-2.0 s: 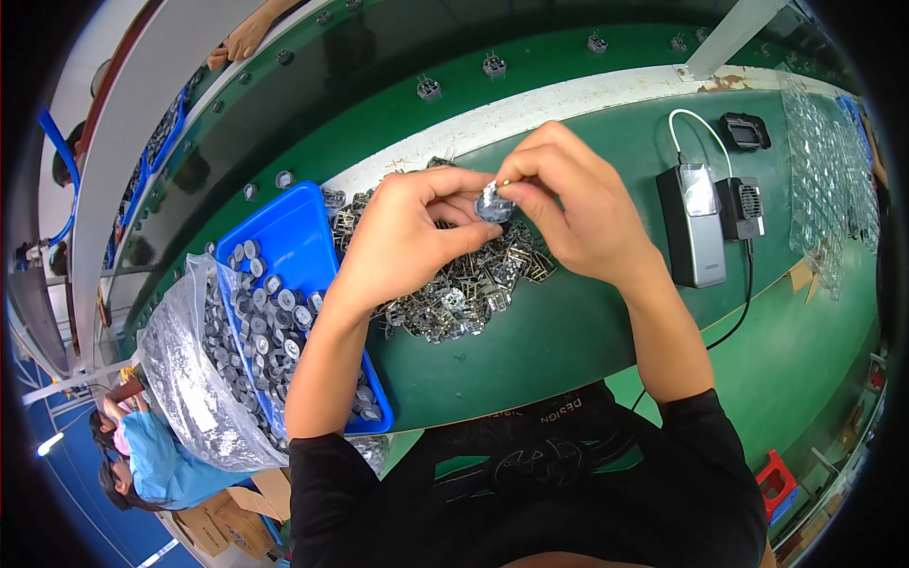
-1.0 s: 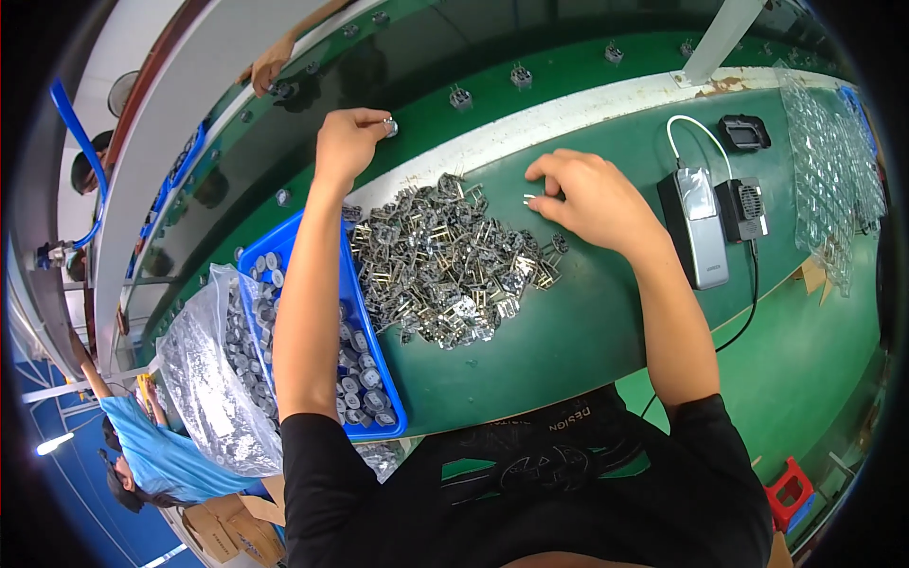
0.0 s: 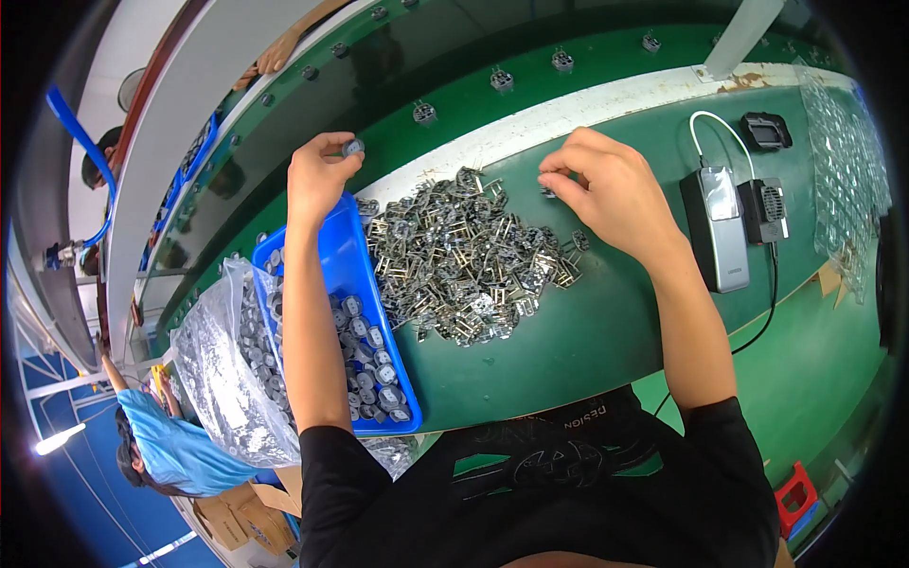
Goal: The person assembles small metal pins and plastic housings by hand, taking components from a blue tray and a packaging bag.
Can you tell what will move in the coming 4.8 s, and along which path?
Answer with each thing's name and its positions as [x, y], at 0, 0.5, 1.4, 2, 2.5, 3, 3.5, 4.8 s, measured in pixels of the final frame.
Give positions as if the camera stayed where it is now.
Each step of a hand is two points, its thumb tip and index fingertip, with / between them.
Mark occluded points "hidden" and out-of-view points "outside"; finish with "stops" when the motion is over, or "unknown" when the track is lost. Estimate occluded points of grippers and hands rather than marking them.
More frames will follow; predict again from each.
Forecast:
grey round plastic housing: [352, 148] [507, 217] [394, 132] [509, 82] stops
metal two-pin insert: [548, 190] [509, 212] [394, 130] [508, 77] stops
grey round plastic housing: [293, 195] [293, 195] [332, 163] [343, 155] [365, 149] [479, 214] [494, 220] [438, 103]
metal two-pin insert: hidden hidden [577, 239] [582, 200] [543, 194] [499, 211] [500, 217] [437, 99]
left hand: [364, 157]/[355, 139] [511, 241]/[510, 196] [390, 127]/[384, 120] [342, 157]/[336, 133] [374, 160]/[365, 135] [512, 236]/[477, 200] [525, 239]/[498, 204] [326, 186]/[318, 173]
right hand: [554, 182]/[557, 176] [521, 207]/[520, 200] [589, 245]/[574, 220] [590, 205]/[585, 191] [549, 190]/[553, 182] [513, 209]/[518, 198] [513, 217]/[517, 207] [548, 244]/[536, 241]

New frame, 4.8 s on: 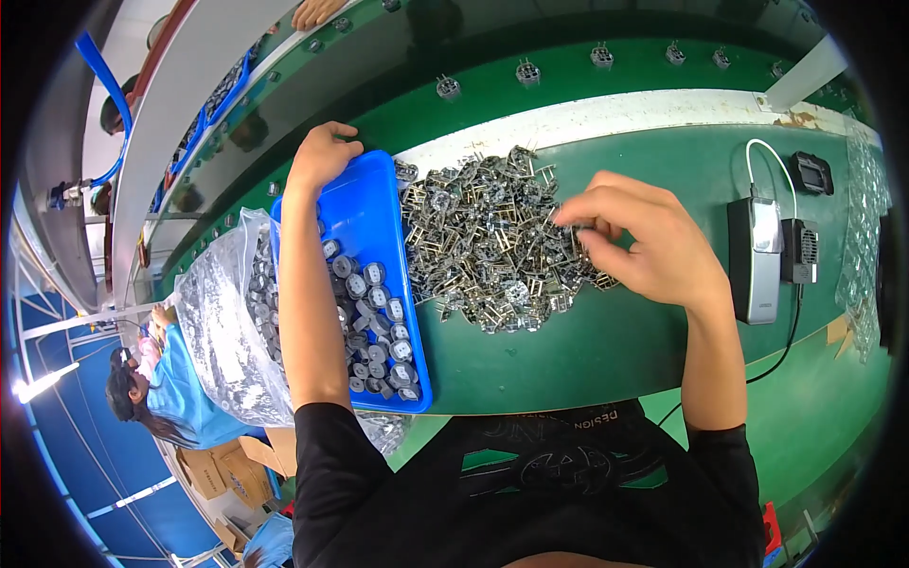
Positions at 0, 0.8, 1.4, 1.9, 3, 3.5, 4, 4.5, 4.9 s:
grey round plastic housing: hidden [533, 191] [547, 215] [436, 94] [605, 66] stops
metal two-pin insert: hidden [553, 201] [545, 210] [435, 93] [605, 62] stops
grey round plastic housing: hidden hidden hidden hidden [388, 261] [510, 240] [555, 262] [559, 209] [487, 64]
metal two-pin insert: hidden hidden hidden [607, 256] hidden [583, 216] [554, 257] [563, 215] [485, 60]
grey round plastic housing: hidden hidden hidden hidden [359, 275] [460, 262] [499, 275] [472, 254] [434, 223]
left hand: [357, 146]/[349, 132] [525, 213]/[537, 169] [561, 241]/[569, 195] [441, 91]/[436, 85] [381, 273]/[359, 257] [502, 269]/[491, 222] [533, 294]/[529, 246] [476, 239]/[489, 210] [422, 215]/[452, 193]
right hand: [593, 242]/[583, 238] [568, 215]/[575, 200] [570, 206]/[570, 194] [636, 252]/[625, 241] [639, 210]/[633, 199] [569, 221]/[569, 200] [537, 262]/[537, 251] [519, 233]/[512, 210] [458, 74]/[460, 59]

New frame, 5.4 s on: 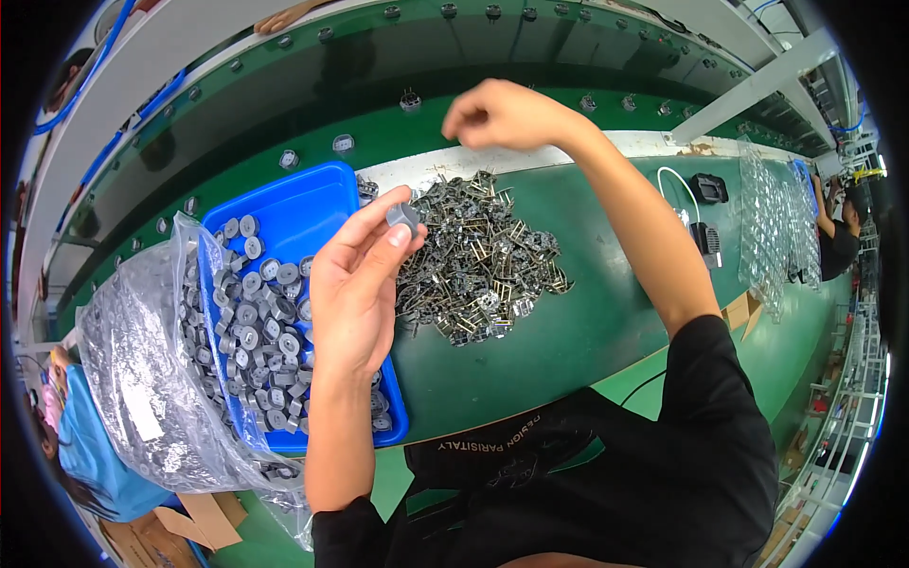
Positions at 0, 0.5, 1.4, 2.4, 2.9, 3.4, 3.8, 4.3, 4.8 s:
grey round plastic housing: [403, 220] [423, 219] [468, 248] [308, 125] [330, 122] [351, 119] stops
metal two-pin insert: hidden [508, 171] [478, 242] [310, 122] [331, 118] [352, 115] stops
grey round plastic housing: [342, 143] [342, 143] [342, 143] [342, 143] [342, 143] [474, 108] [554, 144] [560, 182] [460, 100]
metal two-pin insert: hidden hidden hidden [504, 186] [560, 167] [558, 172] [560, 174] [555, 185] [456, 97]
grey round plastic housing: [288, 159] [288, 159] [288, 159] [288, 159] [288, 159] [288, 159] [288, 159] [288, 159] [355, 137]
left hand: [403, 226]/[405, 191] [429, 242]/[420, 200] [472, 280]/[466, 224] [298, 127]/[295, 116] [325, 126]/[320, 106] [419, 139]/[416, 118] [479, 187]/[480, 156] [511, 224]/[515, 189] [418, 107]/[415, 98]
right hand: [466, 138]/[453, 129] [521, 175]/[518, 165] [495, 254]/[491, 234] [516, 195]/[509, 184] [556, 176]/[546, 162] [542, 186]/[530, 174] [531, 193]/[532, 180] [527, 201]/[528, 190] [500, 189]/[486, 177]

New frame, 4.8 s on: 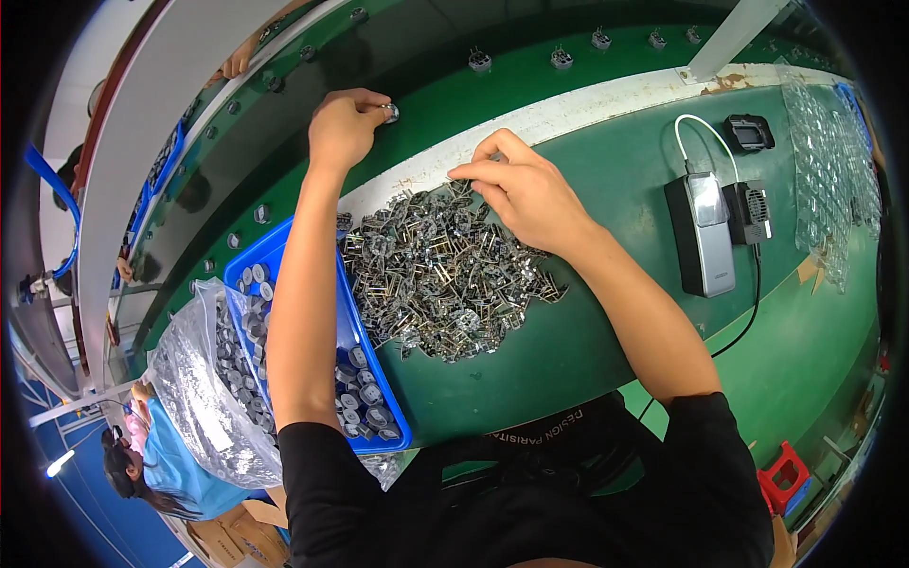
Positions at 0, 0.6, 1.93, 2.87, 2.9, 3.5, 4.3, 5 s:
grey round plastic housing: [389, 114] [522, 61] stops
metal two-pin insert: [389, 109] [521, 56] stops
grey round plastic housing: [356, 149] [374, 136] [467, 172] [484, 180] [485, 181] [489, 190] [484, 191] [481, 184]
metal two-pin insert: hidden hidden hidden [495, 191] [494, 191] [500, 207] [517, 199] [480, 189]
left hand: [387, 112]/[384, 102] [377, 148]/[377, 119] [447, 185]/[457, 152] [453, 191]/[465, 159] [456, 194]/[468, 161] [464, 217]/[475, 176] [472, 225]/[480, 187] [464, 215]/[465, 169]
right hand: [481, 185]/[461, 176] [481, 188]/[469, 178] [507, 200]/[501, 196] [516, 191]/[497, 165] [513, 194]/[495, 168] [516, 199]/[495, 173] [546, 179]/[525, 158] [501, 209]/[494, 198]

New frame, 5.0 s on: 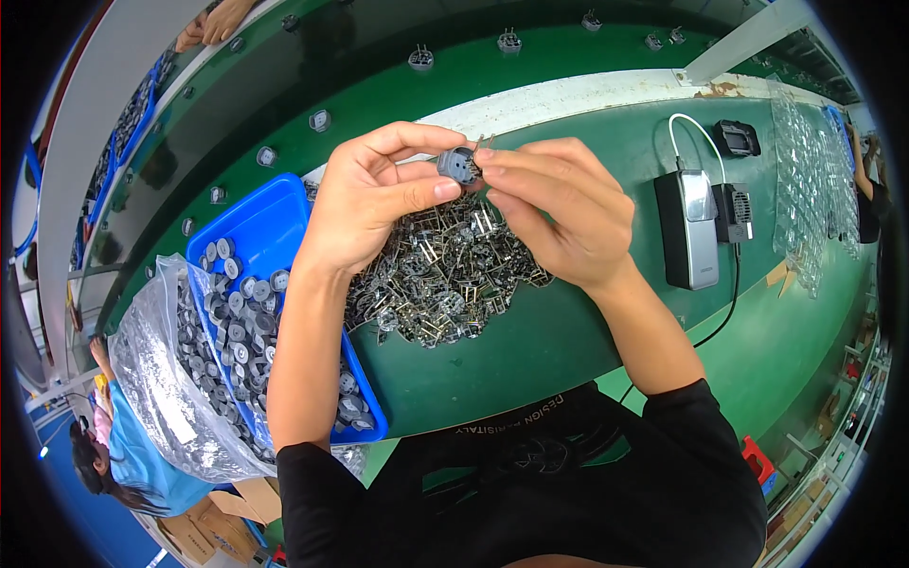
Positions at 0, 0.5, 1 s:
grey round plastic housing: [456, 166] [476, 183] [466, 176]
metal two-pin insert: [476, 163] [486, 183] [477, 174]
left hand: [454, 190]/[458, 142] [468, 204]/[475, 159] [462, 195]/[466, 152]

